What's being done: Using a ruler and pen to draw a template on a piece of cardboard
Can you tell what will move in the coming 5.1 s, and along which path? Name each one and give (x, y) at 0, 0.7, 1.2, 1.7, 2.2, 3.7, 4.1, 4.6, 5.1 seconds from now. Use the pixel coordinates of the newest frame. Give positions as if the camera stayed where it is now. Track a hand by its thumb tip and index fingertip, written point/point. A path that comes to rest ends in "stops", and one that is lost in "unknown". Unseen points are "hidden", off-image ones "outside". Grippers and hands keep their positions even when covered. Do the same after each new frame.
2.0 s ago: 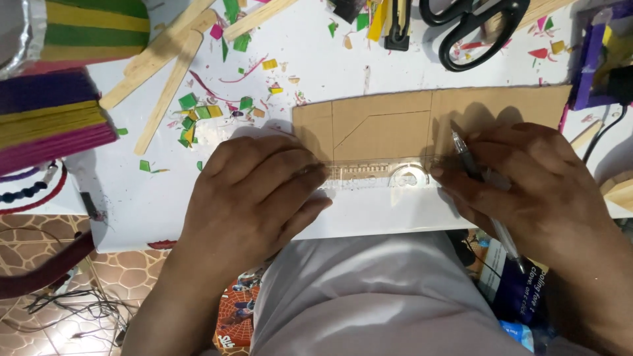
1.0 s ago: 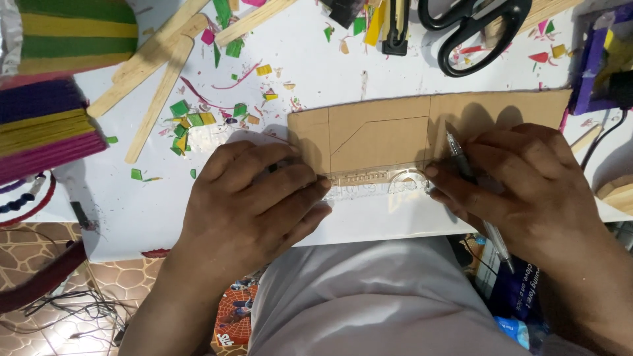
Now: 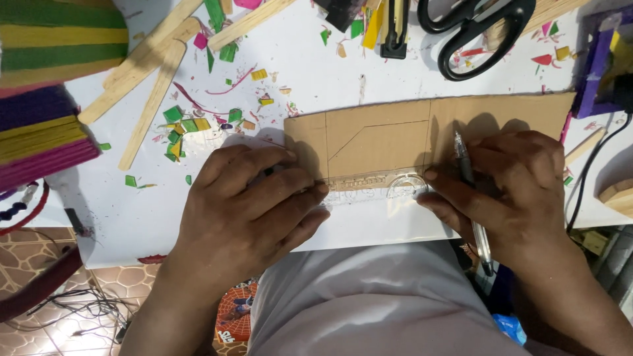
left hand: (331, 203)/(320, 189) (326, 202)/(318, 188) (326, 200)/(318, 187) (326, 201)/(320, 187) (326, 201)/(318, 188) (326, 200)/(317, 187) (326, 198)/(318, 186) (334, 197)/(322, 193) (334, 215)/(342, 194)

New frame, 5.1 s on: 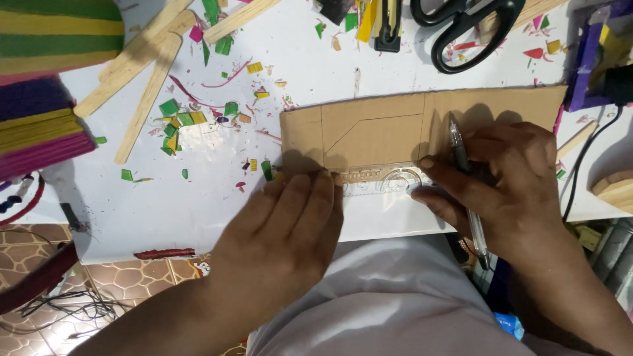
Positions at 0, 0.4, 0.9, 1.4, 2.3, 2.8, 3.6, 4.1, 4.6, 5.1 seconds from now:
left hand: (328, 203)/(337, 183) (352, 231)/(355, 191) (357, 233)/(359, 192) (354, 231)/(365, 188) (356, 229)/(359, 185) (352, 222)/(356, 182) (352, 228)/(356, 189) (354, 233)/(358, 188) (356, 230)/(359, 187) (361, 229)/(371, 185)

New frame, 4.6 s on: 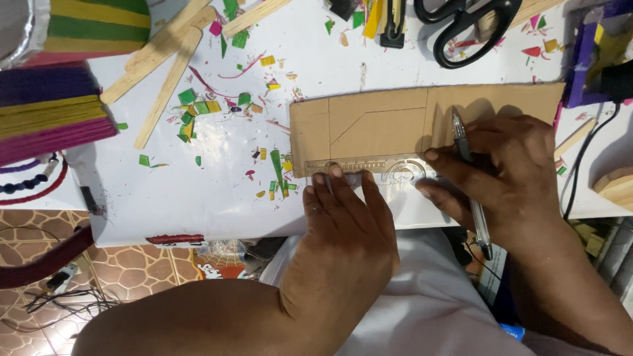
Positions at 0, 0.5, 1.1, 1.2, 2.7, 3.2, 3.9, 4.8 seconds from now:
clear ballpoint pen with black cap: (472, 184) (473, 184) (503, 191) (517, 204) (454, 155) (510, 155) (535, 153) (420, 165)
right hand: (417, 182)/(428, 154) (417, 183)/(429, 155) (469, 180)/(456, 148) (447, 181)/(443, 144) (376, 168)/(370, 165) (425, 160)/(413, 157) (457, 157)/(437, 149) (348, 170)/(352, 170)

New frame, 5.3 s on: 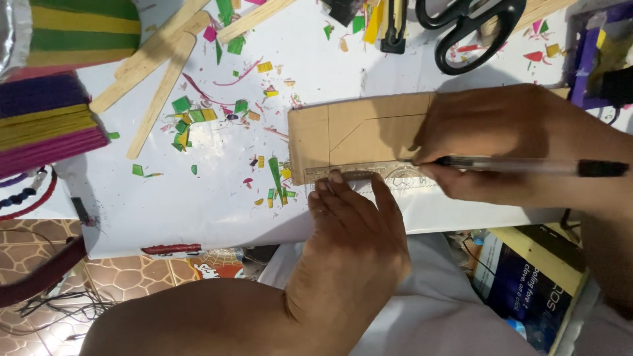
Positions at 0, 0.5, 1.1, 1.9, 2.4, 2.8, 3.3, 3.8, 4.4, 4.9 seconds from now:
brown cardboard strip: (428, 133) (428, 133) (428, 133) (428, 133) (428, 133) (428, 133) (440, 133) (530, 102) (519, 65) (507, 70)
clear plastic ruler: (403, 178) (405, 177) (402, 179) (406, 177) (427, 207) (444, 207) stops
clear ballpoint pen with black cap: (519, 165) (537, 164) (442, 174) (552, 164) (507, 177) (481, 231) (481, 231) outside outside outside
left hand: (366, 216)/(373, 180) (365, 215)/(373, 180) (365, 216)/(365, 184) (364, 213)/(373, 178) (378, 221)/(392, 209) (365, 220)/(329, 184) (348, 189)/(331, 118) (395, 208)/(313, 177) (357, 152)/(251, 117) (360, 161)/(281, 117)
right hand: (430, 169)/(422, 169) (445, 168)/(435, 165) (367, 179)/(366, 178) (457, 167)/(453, 170) (467, 181)/(454, 156) (431, 218)/(435, 195) (432, 217)/(437, 193) (513, 206)/outside (615, 140)/outside (610, 127)/outside

